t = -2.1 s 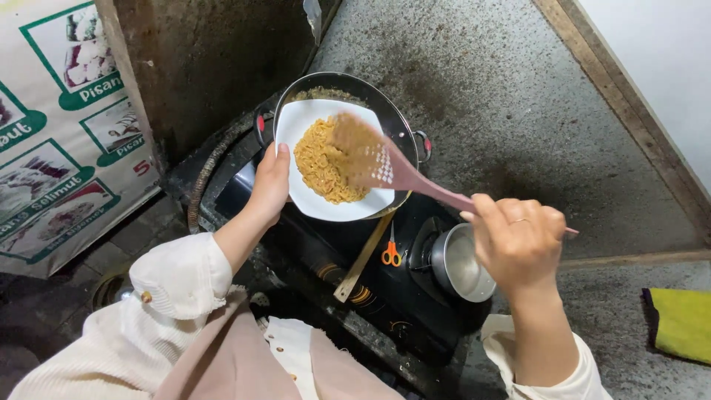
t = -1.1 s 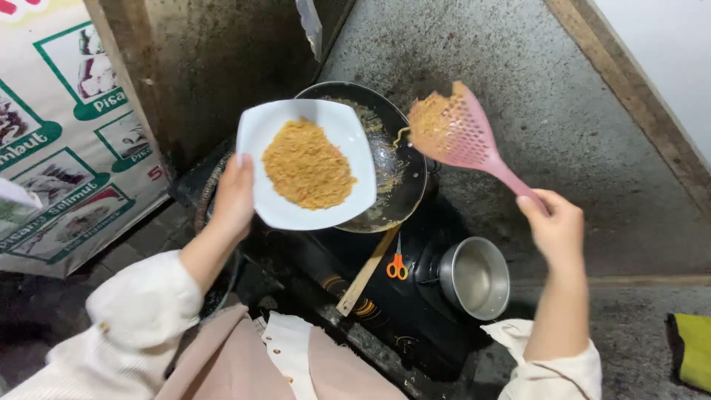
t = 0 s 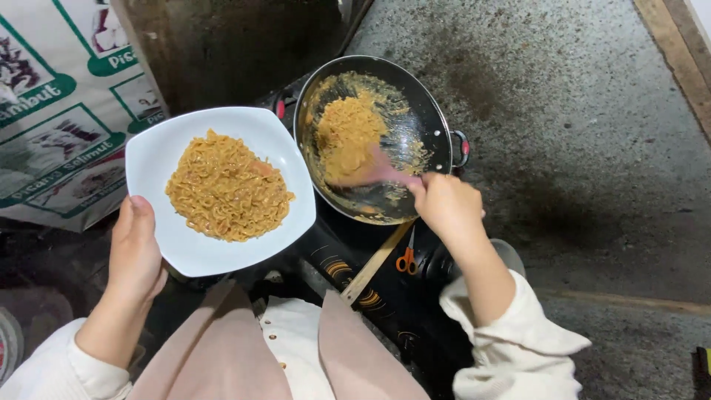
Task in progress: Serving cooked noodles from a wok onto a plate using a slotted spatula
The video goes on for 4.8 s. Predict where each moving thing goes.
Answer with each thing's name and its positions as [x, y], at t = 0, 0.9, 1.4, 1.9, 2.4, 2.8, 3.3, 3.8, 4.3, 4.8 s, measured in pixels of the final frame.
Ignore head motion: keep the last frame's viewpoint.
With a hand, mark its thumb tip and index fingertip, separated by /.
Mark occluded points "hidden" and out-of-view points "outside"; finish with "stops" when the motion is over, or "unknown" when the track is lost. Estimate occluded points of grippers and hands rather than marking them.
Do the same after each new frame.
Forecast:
white square plate: [220, 190] [208, 201] [205, 205] [204, 210] [207, 211] [207, 213] [212, 211] [212, 213] [220, 210] [228, 208]
pink slotted spatula: [380, 170] [399, 138] [420, 160] [383, 145] [429, 142] [386, 133] [394, 181] [404, 141] [425, 157] [410, 156]
left hand: [137, 197]/[157, 178] [119, 211]/[143, 189] [115, 217]/[141, 192] [114, 224]/[137, 197] [116, 224]/[139, 196] [118, 224]/[140, 200] [122, 224]/[145, 198] [118, 223]/[142, 197] [131, 218]/[156, 190] [138, 217]/[164, 189]
right hand: [414, 183]/[425, 196] [432, 165]/[438, 167] [456, 186]/[466, 185] [431, 177]/[438, 174] [466, 174]/[474, 176] [428, 167]/[430, 156] [430, 204]/[438, 206] [440, 192]/[448, 183] [457, 192]/[469, 194] [443, 208]/[450, 200]

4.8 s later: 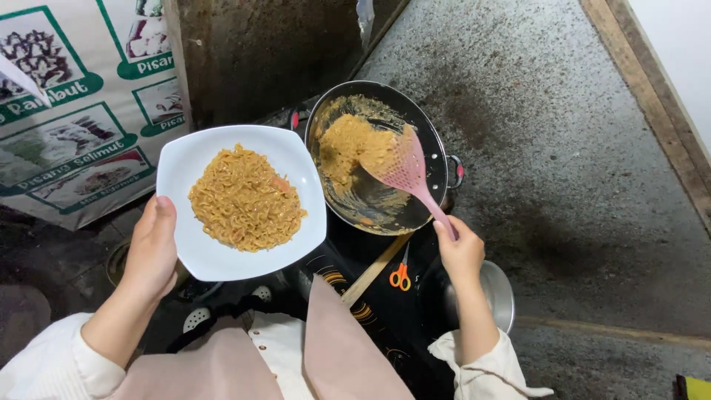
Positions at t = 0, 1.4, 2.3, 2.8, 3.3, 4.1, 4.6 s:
white square plate: [241, 202] [310, 171] [248, 159] [295, 166] [328, 165] [361, 179] [359, 181]
pink slotted spatula: [410, 174] [492, 164] [459, 170] [478, 166] [538, 169] [437, 206] [449, 206]
left hand: [162, 199]/[182, 180] [246, 157]/[259, 152] [169, 153]/[189, 144] [231, 154]/[244, 146] [275, 148]/[284, 142] [309, 156]/[321, 156] [307, 157]/[318, 156]
right hand: [439, 224]/[445, 218] [510, 231]/[524, 223] [482, 227]/[496, 220] [502, 228]/[516, 221] [565, 248]/[574, 234] [500, 265]/[512, 250] [510, 267]/[525, 254]

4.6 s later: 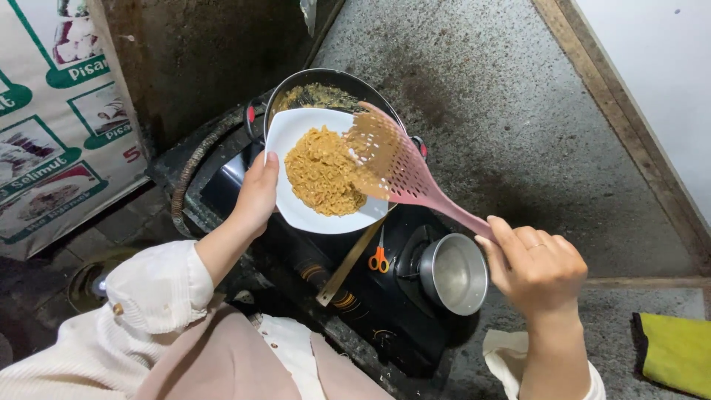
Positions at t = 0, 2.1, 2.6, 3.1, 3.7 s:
white square plate: [328, 170] outside outside outside outside
left hand: [271, 152]/[283, 150] outside outside outside outside

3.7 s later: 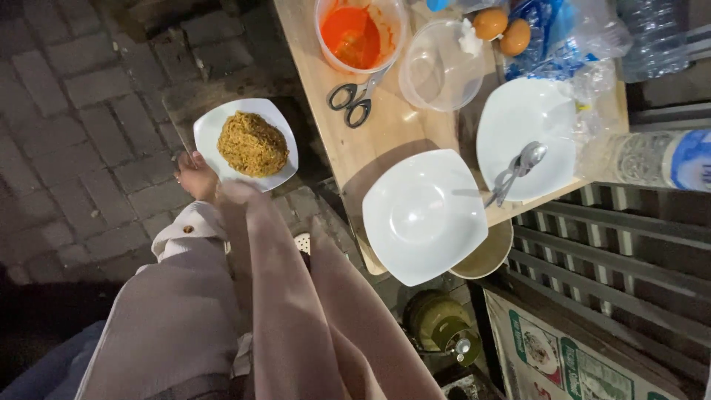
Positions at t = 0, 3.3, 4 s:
white square plate: [424, 216] outside outside
left hand: [197, 148]/[188, 153] outside outside
right hand: [486, 294]/[506, 285] outside outside

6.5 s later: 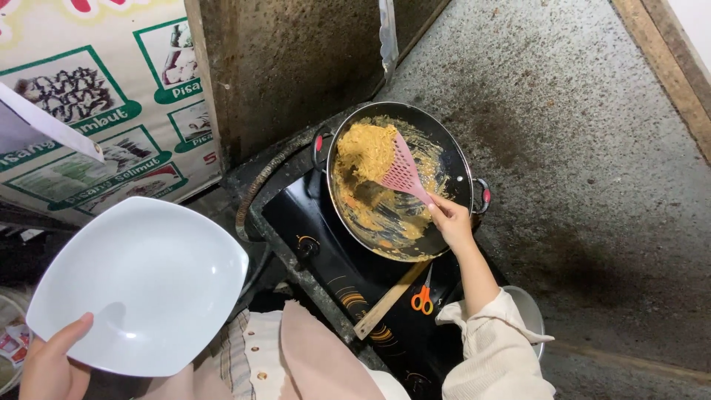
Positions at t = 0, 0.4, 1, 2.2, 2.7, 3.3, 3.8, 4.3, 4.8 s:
white square plate: [138, 286] [155, 278] [297, 196] [406, 176] [402, 180] [400, 183] [387, 184] [366, 196] [372, 260]
pink slotted spatula: [404, 176] [414, 178] [491, 175] [490, 185] [477, 196] [484, 196] [541, 195] [436, 231] [432, 230]
left hand: [87, 313]/[65, 284] [81, 300]/[95, 285] [236, 188]/[257, 191] [369, 159]/[371, 150] [353, 159]/[364, 157] [345, 162]/[363, 160] [328, 167]/[344, 160] [291, 178]/[312, 173] [316, 244]/[321, 216]
right hand: [430, 205]/[428, 192] [439, 215]/[439, 201] [509, 227]/[511, 210] [529, 236]/[526, 216] [517, 216]/[507, 196] [536, 221]/[525, 206] [583, 249]/[581, 222] [449, 259]/[456, 246] [437, 268]/[410, 244]

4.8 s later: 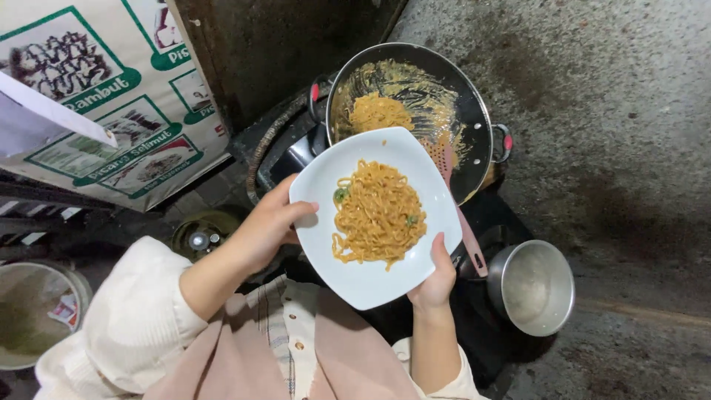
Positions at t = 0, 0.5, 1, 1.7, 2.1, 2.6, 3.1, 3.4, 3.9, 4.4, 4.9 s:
white square plate: [375, 217] [362, 236] [372, 234] [311, 189] [252, 191] [248, 206] [251, 212] [256, 210] [257, 207] [266, 203] [285, 209]
pink slotted spatula: [448, 178] [448, 178] [448, 178] [448, 178] [444, 165] [439, 105] [411, 105] [471, 109] [480, 130] [431, 138] [416, 148]
left hand: [313, 201]/[319, 173] [316, 220]/[324, 172] [316, 202]/[326, 172] [263, 196]/[274, 189] [205, 204]/[214, 197] [203, 231]/[200, 206] [208, 236]/[207, 214] [216, 232]/[215, 212] [214, 229]/[218, 209] [223, 215]/[237, 216] [231, 191]/[250, 201]
right hand: [447, 223]/[417, 199] [433, 243]/[403, 218] [446, 239]/[414, 213] [470, 221]/[492, 215] [473, 202]/[480, 200] [502, 120]/[488, 118] [472, 101]/[455, 106] [529, 123]/[522, 114] [526, 151]/[526, 150] [488, 152]/[486, 155] [479, 151]/[466, 145]

